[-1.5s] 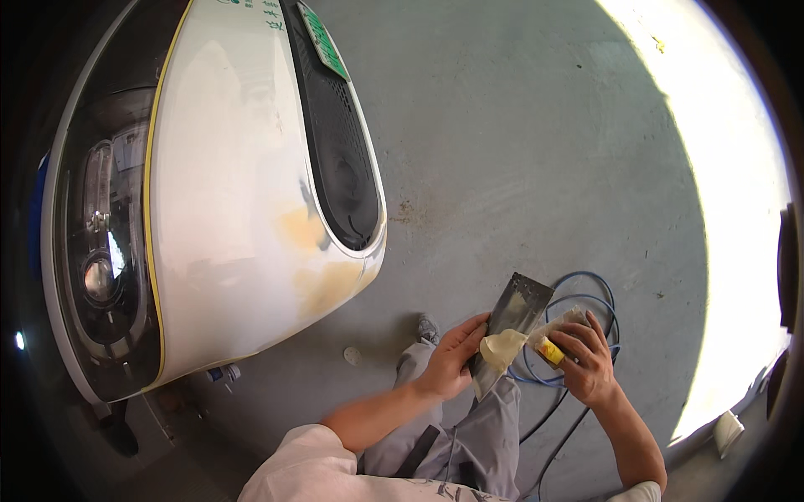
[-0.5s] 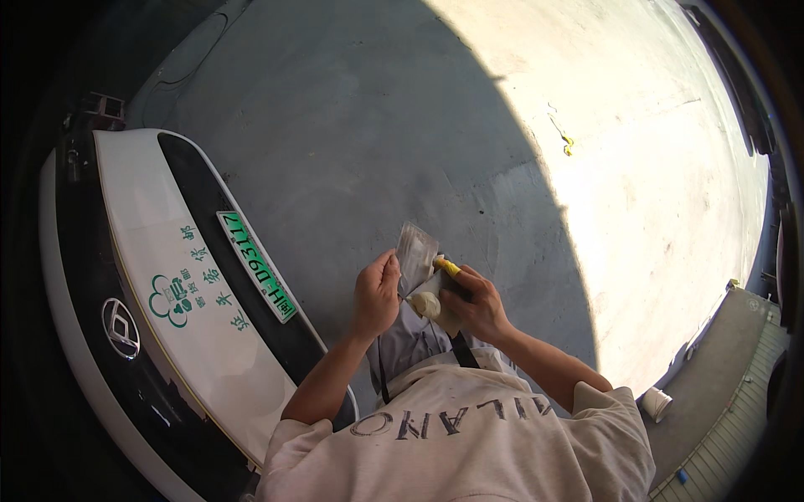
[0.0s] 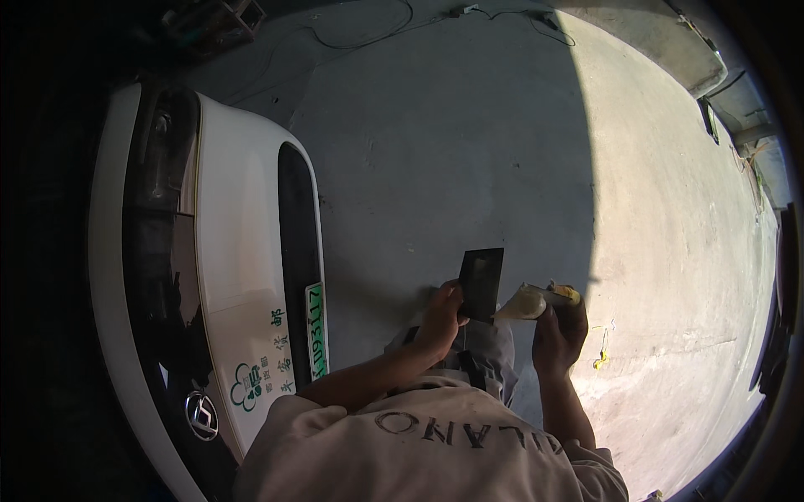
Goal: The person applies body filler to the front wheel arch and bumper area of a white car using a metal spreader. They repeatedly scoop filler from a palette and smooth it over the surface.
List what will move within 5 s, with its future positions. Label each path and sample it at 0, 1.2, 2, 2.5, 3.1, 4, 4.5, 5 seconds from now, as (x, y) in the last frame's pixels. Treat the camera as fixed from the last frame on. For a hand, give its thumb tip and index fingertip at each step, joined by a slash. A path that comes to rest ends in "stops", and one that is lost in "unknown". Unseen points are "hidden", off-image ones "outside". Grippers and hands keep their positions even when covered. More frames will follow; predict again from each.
dark metal filler palette: (480, 285) outside (250, 55) (259, 81) stops
metal filler spreader: (530, 302) outside (221, 53) (197, 76) (180, 90) (193, 96) stops
left hand: (463, 286)/(475, 285) outside (252, 58)/(253, 62) (264, 84)/(262, 88) (267, 88)/(266, 92) (267, 85)/(265, 88) stops
right hand: (542, 307)/(548, 290) outside (222, 53)/(212, 61) (199, 81)/(182, 75) (180, 93)/(168, 85) (192, 101)/(186, 94) stops

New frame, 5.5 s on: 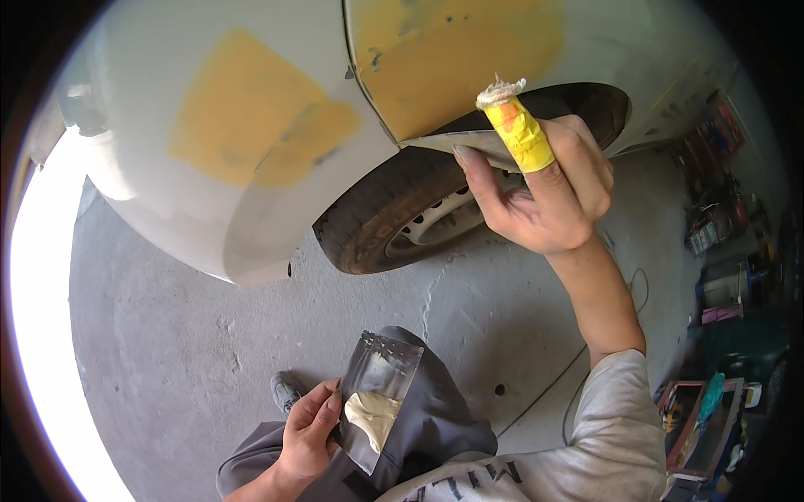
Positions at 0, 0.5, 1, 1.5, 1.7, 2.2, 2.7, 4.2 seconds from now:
dark metal filler palette: (378, 398) (346, 383) (321, 363) (367, 375) (367, 376) (372, 380) (330, 352) (399, 316)
metal filler spreader: (480, 147) (414, 324) (450, 295) (460, 83) (439, 97) (460, 132) (425, 337) (514, 319)
left hand: (333, 394)/(355, 384) (312, 391)/(330, 370) (295, 378)/(304, 347) (332, 373)/(345, 359) (330, 376)/(341, 362) (333, 380)/(348, 365) (314, 374)/(325, 348) (369, 329)/(375, 300)
right hand: (473, 144)/(493, 119) (437, 329)/(431, 315) (454, 281)/(466, 243) (475, 55)/(561, 24) (429, 87)/(525, 15) (461, 134)/(532, 69) (438, 348)/(433, 338) (531, 323)/(518, 323)

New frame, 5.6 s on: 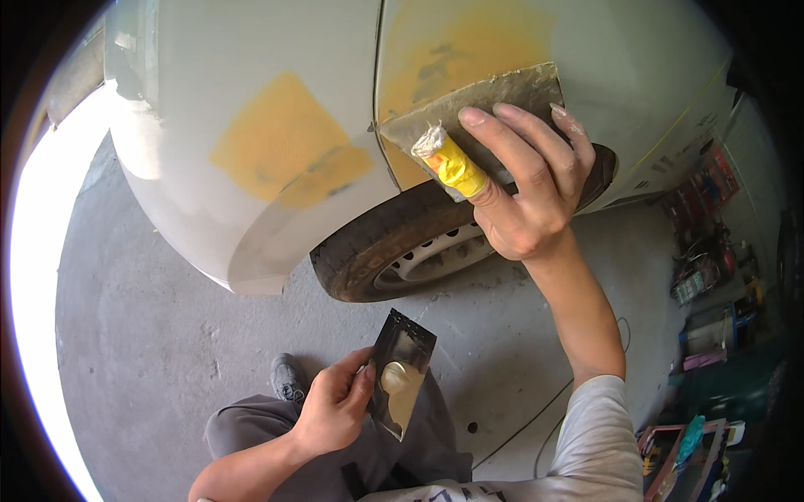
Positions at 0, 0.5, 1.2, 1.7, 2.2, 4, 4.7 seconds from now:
metal filler spreader: (475, 120) (466, 131) (465, 141) (462, 148) (476, 127) (483, 133) (502, 232)
left hand: (372, 368)/(383, 356) (377, 367)/(389, 357) (371, 369)/(384, 357) (372, 369)/(383, 356) (369, 365)/(382, 354) (359, 360)/(371, 346) (358, 357)/(371, 336)
right hand: (482, 178)/(457, 163) (467, 177)/(446, 160) (465, 193)/(456, 179) (443, 200)/(447, 189) (476, 170)/(464, 157) (474, 188)/(477, 171) (507, 260)/(499, 243)

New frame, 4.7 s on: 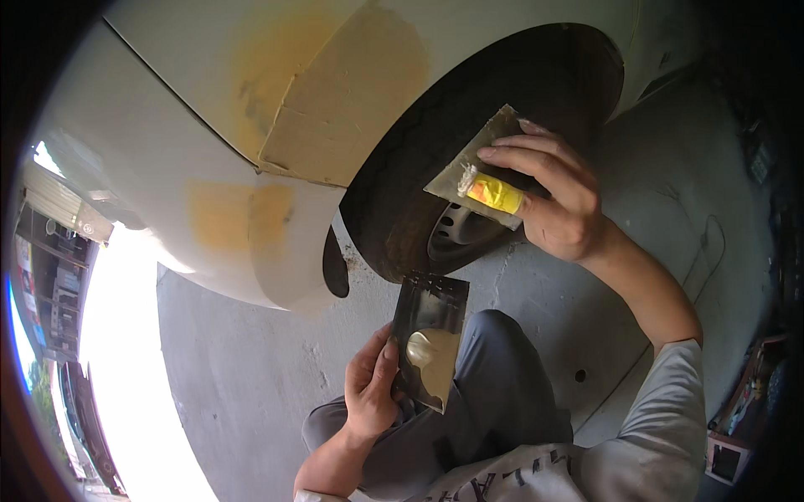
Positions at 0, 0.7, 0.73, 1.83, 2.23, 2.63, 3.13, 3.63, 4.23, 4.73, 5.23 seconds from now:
dark metal filler palette: (430, 339) (406, 328) (406, 329) (420, 330) (425, 333) (430, 333) (434, 333) (415, 320) (449, 313) (468, 318) (470, 322)
metal filler spreader: (484, 169) (450, 189) (427, 157) (383, 115) (345, 114) (340, 116) (344, 133) (477, 265) (421, 203) (374, 110) (389, 115)
left hand: (389, 340)/(407, 316) (371, 340)/(379, 314) (374, 339)/(383, 315) (387, 337)/(396, 315) (397, 342)/(403, 320) (401, 341)/(409, 321) (405, 344)/(410, 324) (369, 337)/(381, 303) (419, 325)/(421, 303) (444, 331)/(445, 308) (444, 331)/(446, 310)
right hand: (506, 197)/(484, 183) (482, 249)/(464, 238) (464, 219)/(445, 201) (416, 172)/(410, 147) (382, 171)/(382, 151) (375, 168)/(374, 150) (348, 187)/(352, 162) (510, 274)/(480, 282) (453, 244)/(432, 228) (428, 152)/(399, 143) (423, 167)/(394, 153)

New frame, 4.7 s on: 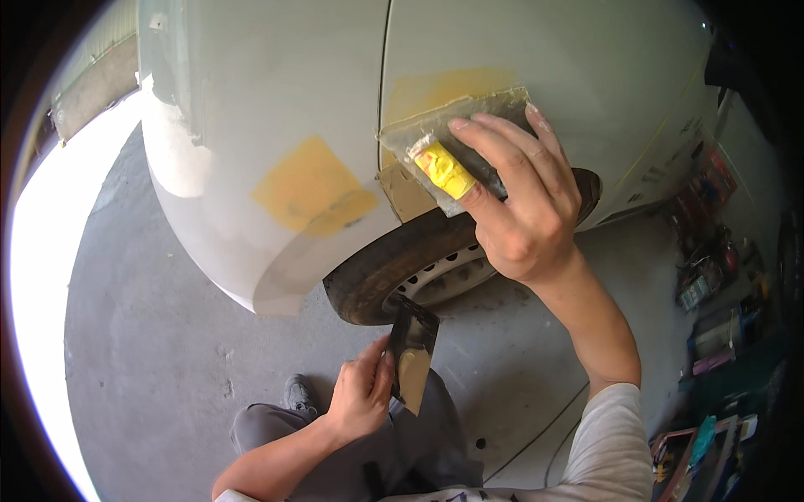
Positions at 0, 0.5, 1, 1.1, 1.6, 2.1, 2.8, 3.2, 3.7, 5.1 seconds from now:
dark metal filler palette: (412, 354) (413, 358) (409, 358) (410, 358) (406, 358) (408, 338) (421, 355) (409, 345) (403, 363) (82, 88)
metal filler spreader: (455, 142) (466, 151) (501, 158) (496, 129) (510, 150) (427, 374) (430, 376) (433, 383) (453, 364) (475, 58)
left hand: (388, 359)/(391, 340) (388, 360)/(390, 342) (384, 356)/(394, 340) (384, 358)/(393, 342) (381, 355)/(390, 341) (383, 350)/(386, 332) (402, 357)/(405, 344) (389, 352)/(391, 342) (380, 362)/(393, 355) (98, 60)/(126, 56)
right hand: (478, 191)/(457, 175) (471, 200)/(453, 180) (506, 176)/(490, 160) (511, 171)/(497, 156) (510, 177)/(505, 162) (444, 394)/(433, 388) (441, 369)/(440, 334) (447, 413)/(449, 408) (458, 391)/(445, 377) (493, 123)/(500, 52)

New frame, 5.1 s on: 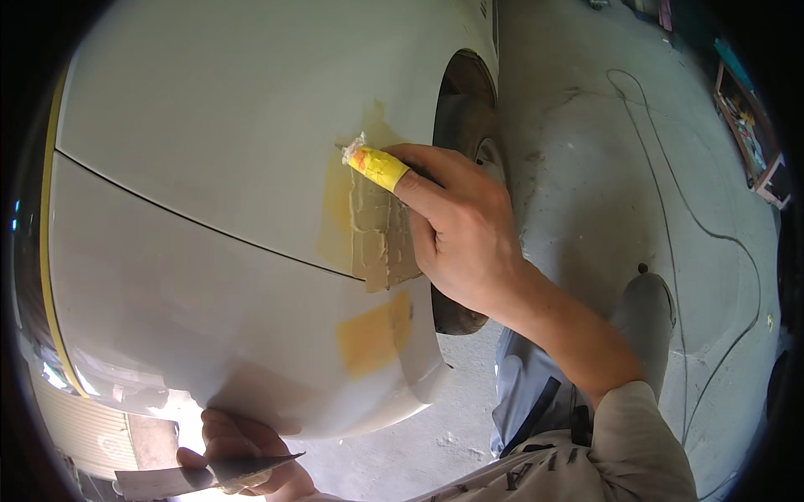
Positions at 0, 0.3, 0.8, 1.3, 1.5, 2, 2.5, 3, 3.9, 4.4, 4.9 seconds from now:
dark metal filler palette: (207, 477) (219, 476) (223, 478) (232, 476) (227, 480) (231, 470) (231, 472) (238, 464) (247, 468) (249, 483) (246, 486)
metal filler spreader: (364, 163) (379, 102) (403, 248) (405, 126) (381, 224) (380, 102) (409, 135) (376, 162) (409, 91) (388, 252) (450, 162)
left hand: (189, 457)/(197, 429) (217, 500)/(173, 452) (203, 481)/(157, 445) (209, 479)/(171, 444) (206, 483)/(163, 449) (221, 493)/(172, 438) (209, 490)/(168, 437) (260, 488)/(181, 438) (229, 500)/(169, 457) outside/(173, 460) outside/(177, 456)
right hand: (428, 174)/(370, 143) (427, 134)/(391, 99) (400, 250)/(358, 211) (417, 160)/(371, 125) (384, 262)/(346, 218) (423, 116)/(389, 95) (416, 160)/(375, 130) (417, 183)/(359, 140) (438, 103)/(389, 76) (396, 280)/(350, 246) (478, 182)/(444, 152)

